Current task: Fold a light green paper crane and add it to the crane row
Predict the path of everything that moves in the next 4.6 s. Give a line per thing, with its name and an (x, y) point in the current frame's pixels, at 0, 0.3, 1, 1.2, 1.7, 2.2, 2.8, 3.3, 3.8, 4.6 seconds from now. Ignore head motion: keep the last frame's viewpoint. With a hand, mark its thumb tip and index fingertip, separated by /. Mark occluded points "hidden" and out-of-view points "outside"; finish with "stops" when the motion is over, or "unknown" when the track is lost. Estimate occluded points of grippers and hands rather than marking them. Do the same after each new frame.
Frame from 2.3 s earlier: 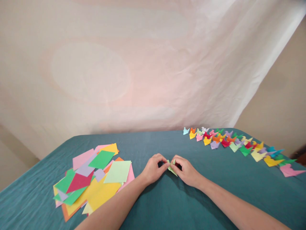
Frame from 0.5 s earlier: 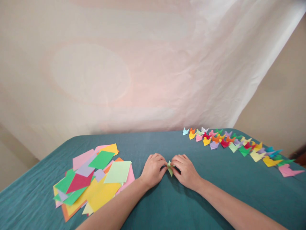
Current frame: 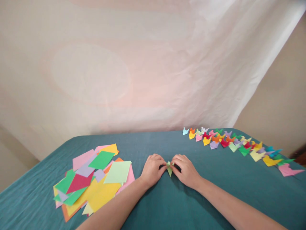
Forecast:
light green paper crane: (170, 169) (170, 168) (169, 167) (169, 167) (169, 166) (168, 166) (169, 167) (170, 164) (169, 164) (168, 160)
left hand: (168, 166)/(168, 168) (168, 167)/(169, 166) (166, 166)/(166, 167) (166, 166)/(166, 167) (167, 169)/(169, 165) (162, 167)/(167, 164) (163, 168)/(169, 162) (163, 166)/(167, 162) (171, 169)/(169, 169) (168, 164)/(167, 167)

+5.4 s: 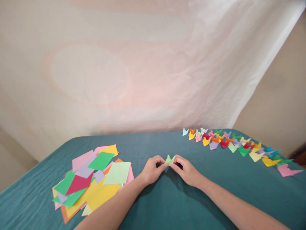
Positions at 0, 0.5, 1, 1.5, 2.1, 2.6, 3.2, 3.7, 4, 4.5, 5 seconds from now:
light green paper crane: (169, 161) (171, 162) (169, 164) (169, 166) stops
left hand: (168, 164)/(167, 168) (169, 167)/(169, 167) (166, 163)/(167, 162) (168, 166)/(168, 166) stops
right hand: (172, 164)/(176, 169) (172, 165)/(175, 169) (171, 167)/(172, 168) (171, 167)/(170, 165) (170, 171)/(168, 165) (168, 177)/(167, 161) (169, 179)/(169, 163) (174, 168)/(171, 164) (173, 169)/(171, 165) (173, 169)/(170, 166) (172, 168)/(170, 168)

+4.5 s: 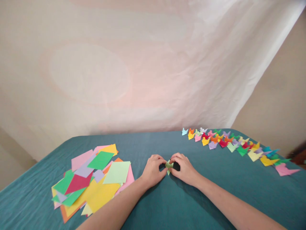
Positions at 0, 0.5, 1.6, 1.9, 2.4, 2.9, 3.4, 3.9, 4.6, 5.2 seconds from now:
right hand: (172, 169)/(170, 165) (171, 168)/(169, 167) (172, 166)/(171, 168) (171, 167)/(170, 168) (171, 168)/(170, 168) (171, 168)/(170, 168) (170, 167)/(171, 169) (170, 169)/(170, 169) (168, 178)/(167, 166) (169, 171)/(167, 165)

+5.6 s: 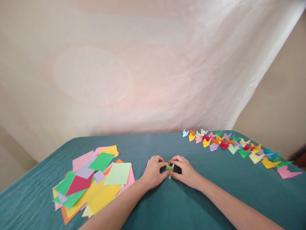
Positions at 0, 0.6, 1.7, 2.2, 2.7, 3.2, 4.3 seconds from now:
light green paper crane: (170, 169) (170, 170) (170, 170) (169, 170) (173, 160) (215, 145) (222, 149)
left hand: (168, 172)/(171, 167) (169, 172)/(170, 162) (159, 167)/(166, 165) (160, 165)/(166, 165) stops
right hand: (170, 174)/(167, 164) (170, 181)/(168, 161) (174, 173)/(171, 167) (175, 170)/(174, 170) (177, 160)/(178, 163) (220, 147)/(219, 149) (228, 151)/(226, 152)

